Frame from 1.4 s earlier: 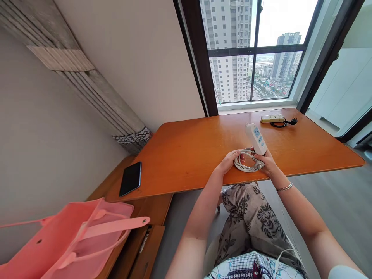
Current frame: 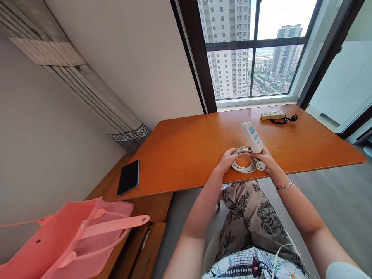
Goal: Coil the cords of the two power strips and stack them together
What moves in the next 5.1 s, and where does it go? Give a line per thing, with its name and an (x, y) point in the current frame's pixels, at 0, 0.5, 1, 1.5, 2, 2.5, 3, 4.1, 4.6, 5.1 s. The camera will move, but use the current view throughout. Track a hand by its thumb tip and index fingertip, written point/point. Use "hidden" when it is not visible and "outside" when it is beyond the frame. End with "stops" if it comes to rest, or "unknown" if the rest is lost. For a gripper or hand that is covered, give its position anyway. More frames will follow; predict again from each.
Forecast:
white power strip with white cord: (253, 137) (252, 137) (252, 137) (254, 137) (276, 132) (308, 130) (300, 134) (346, 138) (329, 134) (322, 130)
left hand: (243, 155)/(244, 151) (242, 155)/(242, 151) (242, 154)/(242, 150) (241, 150)/(243, 148) (232, 150)/(232, 145) (190, 140)/(190, 137) (199, 136)/(190, 137) (153, 126)/(153, 133) (166, 141)/(160, 146) (171, 141)/(167, 140)
right hand: (249, 155)/(252, 147) (248, 154)/(251, 147) (248, 154)/(252, 146) (248, 153)/(253, 146) (259, 146)/(263, 142) (288, 140)/(292, 140) (283, 145)/(288, 145) (326, 143)/(334, 141) (321, 136)/(323, 135) (311, 131)/(319, 128)

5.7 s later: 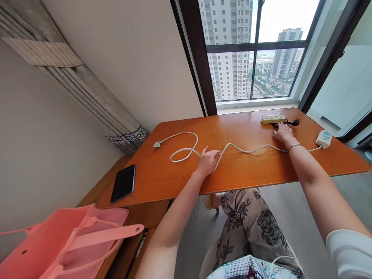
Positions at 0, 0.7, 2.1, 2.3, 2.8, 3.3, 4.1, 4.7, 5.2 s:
yellowish power strip with black cord: (273, 119) (272, 125) (252, 141) (250, 143) (298, 142) (355, 153) (346, 149) (343, 149) (343, 149)
left hand: (219, 152)/(221, 155) (188, 147)/(189, 147) (236, 164)/(236, 160) (233, 159)/(224, 152) (164, 130)/(177, 135) (159, 142)/(165, 140) (170, 140)/(188, 148) (189, 149)/(189, 151) (148, 139)/(154, 145)
right hand: (273, 130)/(279, 124) (275, 128)/(277, 129) (249, 148)/(240, 141) (248, 145)/(244, 139) (289, 142)/(287, 134) (338, 152)/(331, 149) (325, 153)/(327, 144) (272, 157)/(271, 142) (256, 153)/(258, 153)

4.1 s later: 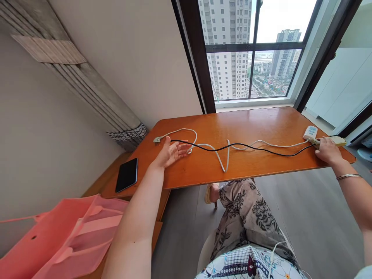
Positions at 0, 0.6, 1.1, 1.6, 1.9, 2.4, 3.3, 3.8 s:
white power strip with white cord: (311, 133) (311, 133) (312, 132) (311, 133) (311, 133) (312, 132) (284, 140) (269, 145)
yellowish power strip with black cord: (331, 142) (329, 142) (329, 142) (329, 142) (329, 142) (330, 143) (327, 143) (287, 150)
left hand: (170, 134)/(187, 142) (189, 143)/(188, 146) (149, 134)/(155, 140) (173, 129)/(168, 124) (227, 155)/(223, 135) (218, 151)/(222, 140) (220, 133)/(219, 129) (233, 138)/(230, 137)
right hand: (316, 148)/(317, 139) (266, 151)/(266, 137) (251, 148)/(253, 148) (253, 150)/(254, 150) (253, 152)/(253, 150) (244, 154)/(240, 144) (255, 84)/(259, 102) outside/(291, 2)

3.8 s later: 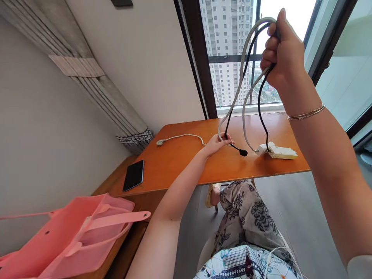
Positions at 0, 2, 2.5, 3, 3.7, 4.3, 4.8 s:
white power strip with white cord: (266, 147) hidden (221, 156) (216, 172) (209, 170) (219, 169) (218, 169)
yellowish power strip with black cord: (283, 153) (216, 158) (214, 164) (206, 184) (196, 176) (232, 177) (232, 181)
left hand: (232, 140)/(230, 140) (213, 134)/(214, 138) (219, 140)/(219, 139) (216, 146)/(213, 147) (195, 124)/(193, 133) (211, 141)/(236, 143) (245, 155)/(237, 153)
right hand: (284, 3)/(273, 31) outside/(331, 27) (316, 47)/(318, 54) unknown

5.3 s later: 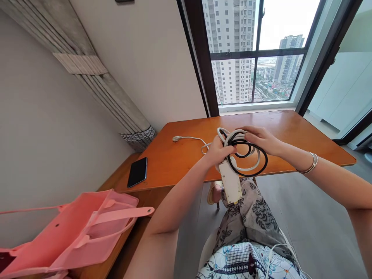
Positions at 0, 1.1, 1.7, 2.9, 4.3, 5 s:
white power strip with white cord: (219, 167) (224, 161) (228, 162) (219, 176) (232, 168) (232, 168)
yellowish power strip with black cord: (231, 181) (235, 170) (239, 168) (225, 172) (240, 169) (240, 170)
left hand: (236, 151)/(233, 149) (237, 145)/(234, 146) (239, 144)/(235, 137) (243, 138)/(242, 143) (246, 139)/(243, 140) (240, 134)/(244, 136)
right hand: (240, 136)/(237, 135) (242, 138)/(249, 127) (246, 134)/(254, 126) (245, 140)/(244, 128) (243, 141)/(242, 133) (247, 140)/(239, 137)

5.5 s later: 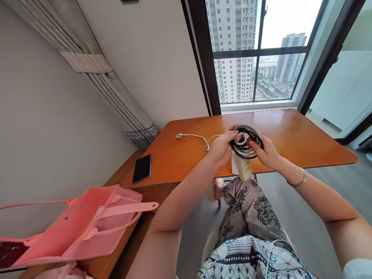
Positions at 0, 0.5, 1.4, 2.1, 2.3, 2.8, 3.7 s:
white power strip with white cord: (235, 164) (231, 166) (226, 165) (226, 159) (229, 155) (225, 165) (230, 162)
yellowish power strip with black cord: (244, 167) (242, 162) (235, 162) (238, 158) stops
left hand: (240, 130)/(242, 133) (250, 130)/(241, 137) (250, 105)/(244, 116) (247, 115)/(241, 119) (247, 112)/(242, 119) (240, 109)/(242, 119) (243, 111)/(239, 117)
right hand: (249, 140)/(247, 143) (248, 130)/(247, 117) (237, 140)/(235, 120) (235, 140)/(232, 120) (236, 137)/(235, 112) (235, 138)/(242, 113) unknown

